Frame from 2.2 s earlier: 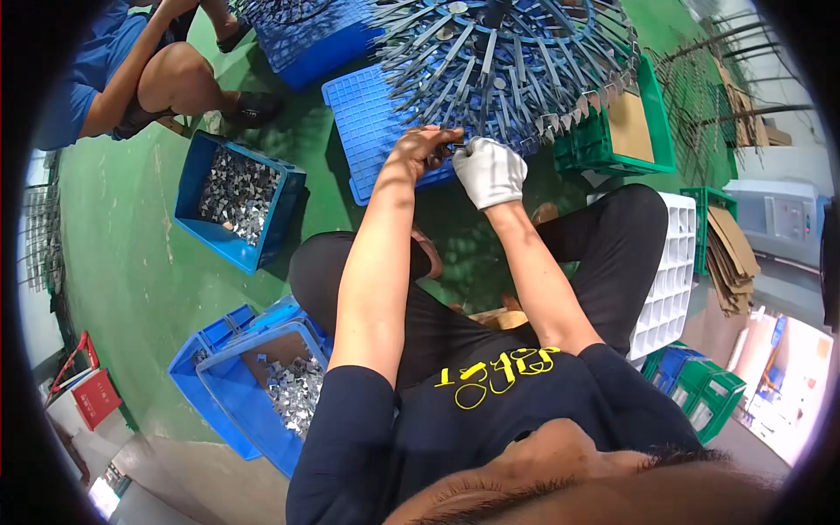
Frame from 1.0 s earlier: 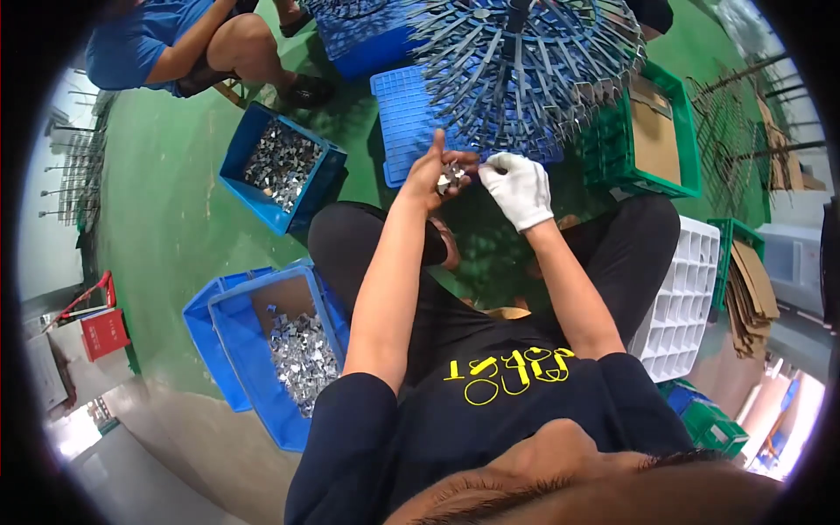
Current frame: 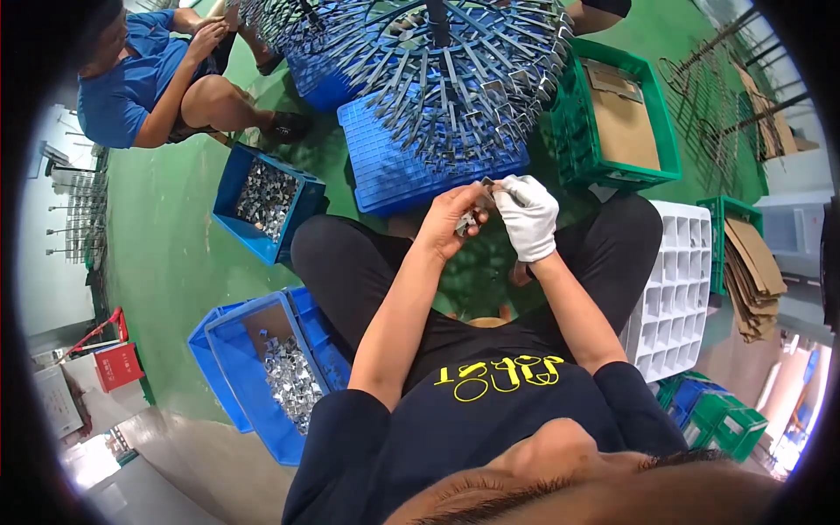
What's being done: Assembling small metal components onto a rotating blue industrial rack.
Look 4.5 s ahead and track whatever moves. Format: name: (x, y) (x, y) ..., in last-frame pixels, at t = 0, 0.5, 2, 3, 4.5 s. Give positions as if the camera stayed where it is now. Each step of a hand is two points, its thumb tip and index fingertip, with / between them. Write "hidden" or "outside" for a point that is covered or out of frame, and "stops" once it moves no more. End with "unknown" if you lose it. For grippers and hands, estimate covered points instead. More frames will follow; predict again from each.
handful of small metal clips: (466, 223) (463, 222) (464, 165) (463, 167) (447, 163)
small silver metal clip: (488, 185) (489, 184) (491, 153) (485, 150) (467, 154)
left hand: (466, 176)/(487, 190) (482, 189)/(484, 191) (473, 131)/(464, 134) (465, 132)/(466, 141) (457, 128)/(457, 143)
right hand: (500, 193)/(499, 185) (502, 192)/(502, 188) (498, 155)/(501, 159) (496, 156)/(500, 159) (475, 157)/(484, 165)

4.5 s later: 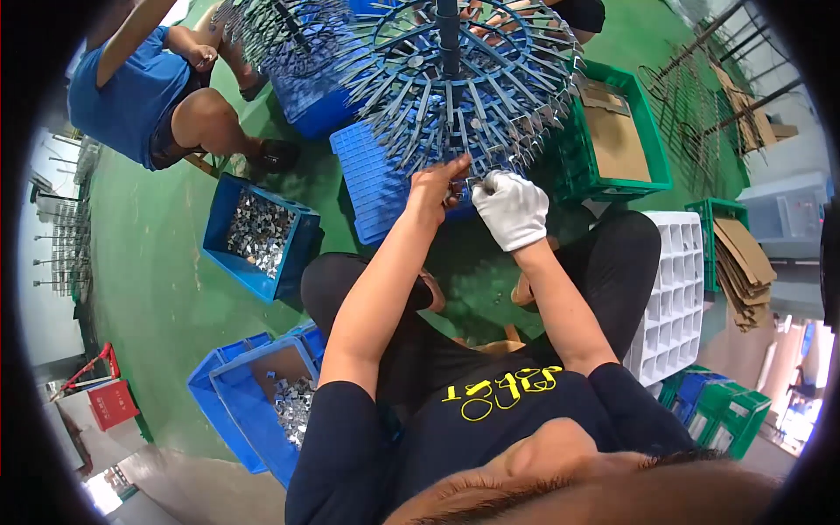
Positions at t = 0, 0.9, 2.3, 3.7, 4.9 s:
handful of small metal clips: (454, 192) (456, 190) (431, 240) hidden (435, 187)
small silver metal clip: hidden hidden (449, 230) (459, 214) (457, 187)
left hand: (464, 156)/(463, 171) (465, 159)/(463, 168) (428, 204)/(447, 205) (454, 207)/(446, 215) (447, 159)/(434, 159)
right hand: (485, 185)/(493, 193) (483, 178)/(489, 184) (461, 229)/(458, 232) (468, 216)/(473, 214) (466, 188)/(470, 195)

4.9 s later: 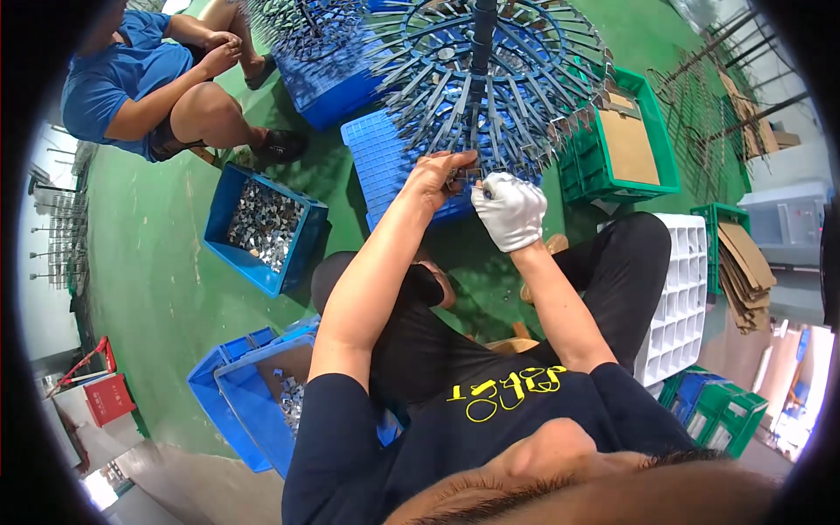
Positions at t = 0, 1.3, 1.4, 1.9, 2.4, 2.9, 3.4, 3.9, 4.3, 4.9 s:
handful of small metal clips: (453, 181) (451, 178) (447, 182) (448, 227) (458, 202) (468, 178) hidden hidden hidden (454, 222)
small silver metal clip: hidden hidden hidden (470, 211) (501, 193) (499, 167) (502, 165) (504, 165) (503, 161) hidden
left hand: (467, 154)/(452, 153) (461, 145)/(462, 155) (456, 146)/(460, 157) (446, 169)/(474, 197) (496, 195)/(495, 193) (482, 137)/(483, 148) (486, 136)/(476, 140) (490, 134)/(477, 139) (488, 136)/(478, 141) (436, 152)/(487, 176)
right hand: (487, 184)/(492, 191) (483, 176)/(488, 185) (482, 178)/(489, 187) (483, 214)/(481, 208) (514, 202)/(514, 195) (510, 178)/(518, 187) (510, 169)/(518, 179) (512, 166)/(519, 176) (511, 162)/(519, 171) (481, 216)/(483, 207)

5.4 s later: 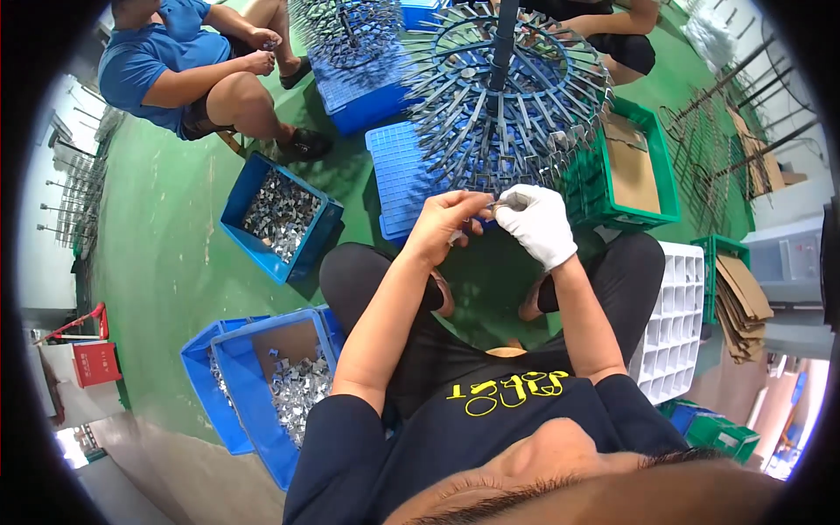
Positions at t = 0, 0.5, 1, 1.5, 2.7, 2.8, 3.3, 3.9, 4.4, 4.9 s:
handful of small metal clips: (457, 236) (457, 234) (456, 229) (453, 177) (449, 180) (442, 193) (459, 234) (476, 198) (490, 169) (491, 168)
small silver metal clip: (495, 205) (492, 208) (491, 199) (484, 176) (484, 163) hidden hidden hidden hidden hidden
small silver metal clip: hidden hidden hidden hidden hidden hidden hidden (518, 186) (531, 156) (530, 149)
left hand: (472, 185)/(485, 199) (480, 199)/(483, 206) (484, 202)/(480, 204) (476, 145)/(476, 155) (464, 139)/(472, 157) (442, 136)/(470, 164) (461, 168)/(497, 195) (507, 175)/(506, 192) (511, 125)/(511, 138) (511, 125)/(507, 138)
right hand: (501, 207)/(500, 204) (500, 212)/(500, 203) (503, 208)/(506, 207) (492, 182)/(500, 191) (491, 176)/(499, 183) (490, 182)/(496, 186) (480, 233)/(475, 228) (528, 193)/(531, 193) (541, 160)/(546, 167) (537, 152)/(545, 161)

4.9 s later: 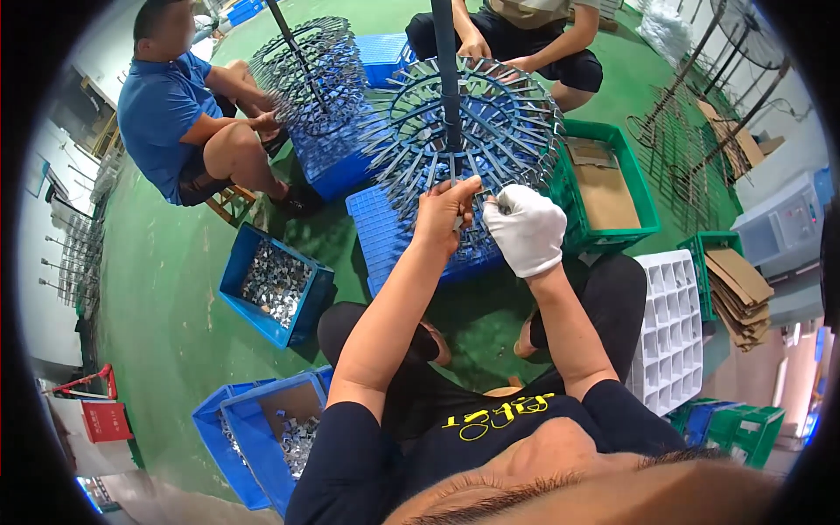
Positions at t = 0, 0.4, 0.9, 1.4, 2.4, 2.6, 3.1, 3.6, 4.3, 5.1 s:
handful of small metal clips: (458, 223) (459, 222) (438, 278) hidden hidden hidden (428, 247) hidden hidden hidden
small silver metal clip: hidden hidden (442, 275) (461, 253) (465, 199) (464, 197) hidden hidden hidden hidden
small silver metal clip: hidden hidden hidden hidden hidden hidden hidden (439, 267) (442, 212) (438, 199)
left hand: (471, 178)/(470, 191) (471, 178)/(469, 189) (407, 231)/(448, 237) (441, 251)/(456, 256) (458, 180)/(449, 190) (458, 183)/(448, 191) (397, 210)/(434, 213) (421, 240)/(446, 237) (432, 174)/(442, 184) (442, 175)/(444, 179)
right hand: (497, 201)/(505, 208) (497, 200)/(504, 206) (460, 273)/(457, 273) (468, 258)/(470, 257) (476, 202)/(485, 211) (477, 200)/(487, 210) (460, 239)/(465, 242) (446, 274)/(456, 274) (454, 222)/(462, 229) (450, 207)/(459, 216)

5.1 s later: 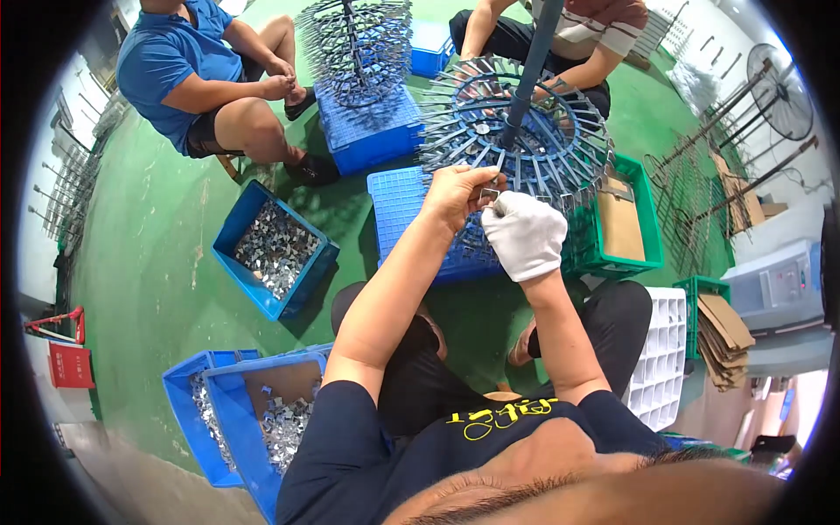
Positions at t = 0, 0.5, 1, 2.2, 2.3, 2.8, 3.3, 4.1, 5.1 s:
blue plastic bin of metal clips with cardboard liner: (270, 423) (270, 423) (270, 423) (270, 423) (270, 423) (270, 423) (270, 423) (289, 459) (295, 483)
round blue spoked rack: (508, 147) (510, 148) (510, 147) (511, 145) (512, 145) (510, 146) (494, 158) stops
left hand: (493, 172)/(492, 177) (492, 172)/(496, 176) (494, 171)/(499, 175) (495, 169)/(500, 172) (496, 170)/(501, 173) (491, 169)/(495, 176) (360, 234)/(357, 229) (333, 426)/(304, 412) (350, 505)/(332, 485)
right hand: (499, 205)/(506, 215) (502, 204)/(510, 213) (501, 204)/(510, 211) (503, 201)/(511, 207) (503, 200)/(511, 207) (497, 200)/(506, 207) (483, 300)/(495, 304) (478, 335)/(479, 329) (481, 372)/(477, 371)

